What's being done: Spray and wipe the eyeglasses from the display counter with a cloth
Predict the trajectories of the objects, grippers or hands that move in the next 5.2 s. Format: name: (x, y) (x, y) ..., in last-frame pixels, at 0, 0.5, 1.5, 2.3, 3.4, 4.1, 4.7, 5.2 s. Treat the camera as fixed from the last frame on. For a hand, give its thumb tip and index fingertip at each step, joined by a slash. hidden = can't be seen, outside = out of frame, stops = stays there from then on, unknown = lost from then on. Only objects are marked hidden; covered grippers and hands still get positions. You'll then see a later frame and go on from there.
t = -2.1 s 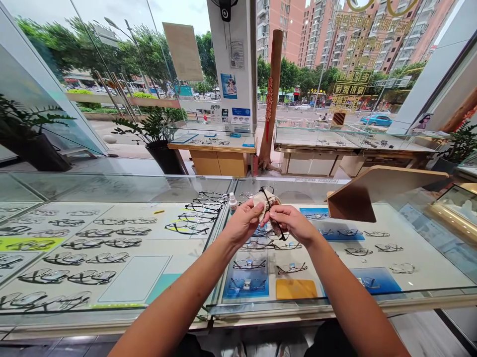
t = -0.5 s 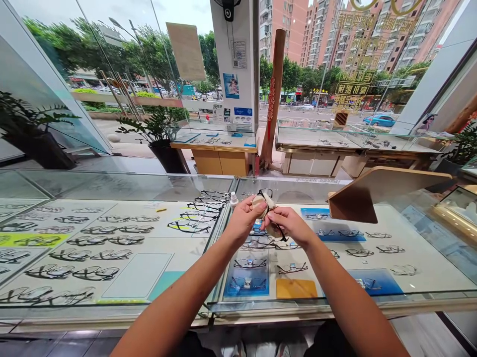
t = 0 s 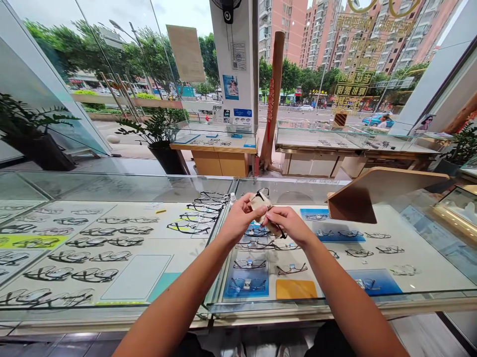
black half-rim eyeglasses: (271, 212) (271, 215) (272, 207) (283, 197) (287, 197) (286, 198) (278, 197) (275, 198)
beige cleaning cloth: (264, 208) (264, 211) (269, 214) (277, 224) (271, 217) (274, 219) (276, 225) (276, 227)
left hand: (267, 206)/(262, 204) (267, 206)/(259, 208) (262, 199)/(262, 203) (273, 209)/(271, 210) (253, 201)/(270, 196) (270, 218)/(269, 204) (278, 215)/(267, 208) (277, 212)/(276, 221)
right hand: (266, 213)/(264, 226) (266, 214)/(265, 228) (274, 204)/(271, 217) (283, 196)/(276, 203) (287, 194)/(279, 201) (286, 194)/(279, 202) (278, 200)/(273, 208) (276, 202)/(270, 211)

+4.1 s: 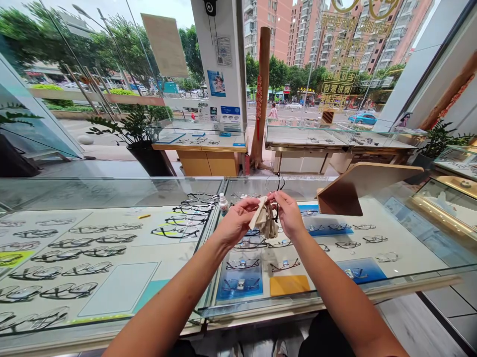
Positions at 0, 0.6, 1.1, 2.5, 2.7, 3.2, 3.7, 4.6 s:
black half-rim eyeglasses: (276, 196) (267, 196) (265, 197) (268, 199) (264, 203) (266, 202) (266, 199) (279, 195)
beige cleaning cloth: (264, 218) (267, 224) (266, 226) (264, 223) (262, 228) (263, 226) (264, 224) (269, 229)
left hand: (260, 217)/(259, 204) (268, 214)/(258, 207) (267, 211)/(267, 220) (264, 209)/(269, 203) (257, 202)/(265, 202) (261, 205)/(269, 204) (264, 211)/(270, 206) (267, 212)/(273, 218)
right hand: (275, 193)/(269, 201) (268, 199)/(263, 207) (265, 201)/(260, 210) (265, 201)/(261, 204) (262, 204)/(258, 205) (263, 203)/(261, 205) (265, 202)/(261, 204) (280, 193)/(278, 197)

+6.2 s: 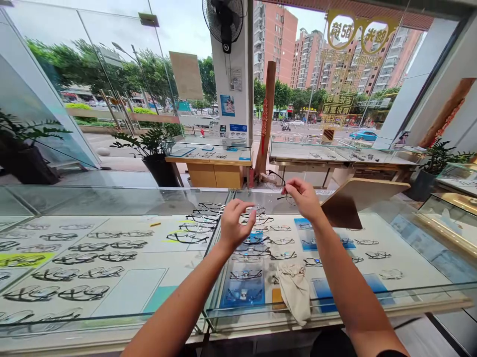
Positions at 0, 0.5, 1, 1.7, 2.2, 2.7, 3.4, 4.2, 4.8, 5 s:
black half-rim eyeglasses: (277, 184) (268, 177) (270, 183) (267, 164) (270, 164) (269, 165) (265, 163) (266, 164) (264, 164) (262, 164)
left hand: (256, 213)/(256, 209) (274, 197)/(268, 160) (270, 194)/(268, 173) (255, 177)/(242, 151) (257, 175)/(242, 151) (260, 176)/(242, 154) (258, 173)/(238, 152) (259, 175)/(238, 153) (256, 174)/(237, 150) (254, 173)/(239, 149)
right hand: (286, 187)/(286, 192) (285, 182)/(284, 188) (285, 184)/(283, 188) (280, 177)/(288, 157) (282, 176)/(291, 156) (281, 176)/(289, 156) (283, 174)/(297, 150) (298, 161)/(294, 159) (297, 162)/(291, 161) (292, 164)/(291, 160)

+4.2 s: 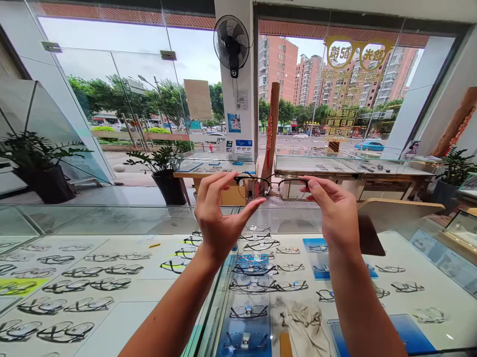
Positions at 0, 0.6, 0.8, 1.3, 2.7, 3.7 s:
black half-rim eyeglasses: (272, 185) (269, 185) (267, 185) (270, 198) (276, 195) (272, 224)
left hand: (264, 198)/(239, 175) (261, 197)/(238, 171) (258, 195)/(240, 169) (267, 208)/(264, 179) (267, 201)/(256, 189) (263, 226)/(261, 230)
right hand: (309, 182)/(304, 178) (309, 182)/(301, 181) (303, 185)/(301, 180) (283, 198)/(279, 200) (281, 197)/(279, 198) (294, 197)/(317, 219)

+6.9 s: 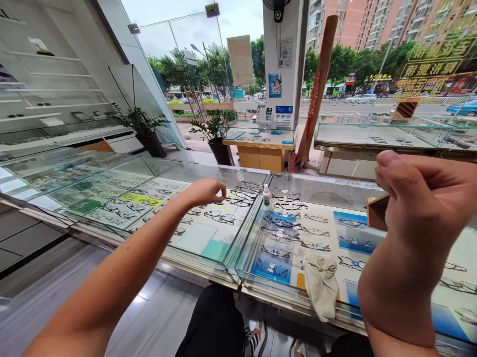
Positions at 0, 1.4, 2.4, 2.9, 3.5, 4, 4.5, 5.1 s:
thin black-framed eyeglasses: (232, 200) (297, 194) (296, 191) (295, 190) (296, 192) (297, 195) (296, 193) (286, 187)
left hand: (224, 199)/(222, 200) (295, 198)/(292, 200) (291, 193)/(290, 196) (290, 191)/(290, 195) (291, 194)/(291, 197) (292, 196)/(293, 198) (290, 193)/(291, 195) (282, 185)/(283, 187)
right hand: (377, 161)/(399, 202) (298, 197)/(300, 206) (316, 193)/(315, 184) (312, 196)/(312, 184) (301, 201)/(296, 189) (303, 200)/(298, 192) (304, 200)/(302, 192) (304, 198)/(304, 193)

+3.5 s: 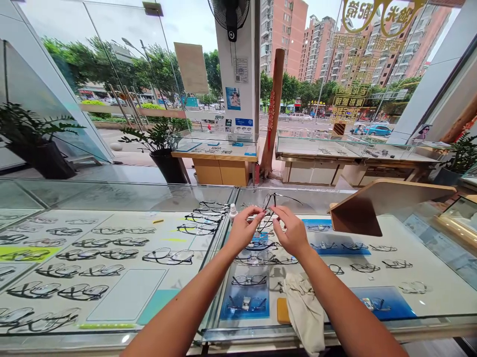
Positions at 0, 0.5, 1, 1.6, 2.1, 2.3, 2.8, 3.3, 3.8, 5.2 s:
thin black-framed eyeglasses: (270, 210) (271, 213) (269, 211) (258, 206) (275, 211) (278, 213) (285, 209) (288, 205) (288, 202) (269, 210)
small spray bottle with white cap: (233, 213) (233, 213) (233, 213) (233, 213) (233, 213) (233, 213) (232, 211) (232, 209) (239, 203) (252, 212)
left hand: (264, 214)/(264, 216) (266, 215)/(266, 217) (263, 213)/(264, 214) (254, 205)/(254, 207) (269, 217)/(268, 220) (269, 218)/(269, 220) (251, 209)/(252, 201) (237, 214)/(235, 205) (242, 201)/(238, 198) (256, 209)/(255, 221)
right hand: (276, 220)/(269, 207) (278, 219)/(271, 210) (278, 218)/(275, 209) (279, 216)/(277, 210) (268, 223)/(263, 214) (268, 223)/(263, 217) (274, 217)/(268, 213) (278, 215)/(270, 212) (280, 214)/(272, 211) (266, 223)/(260, 232)

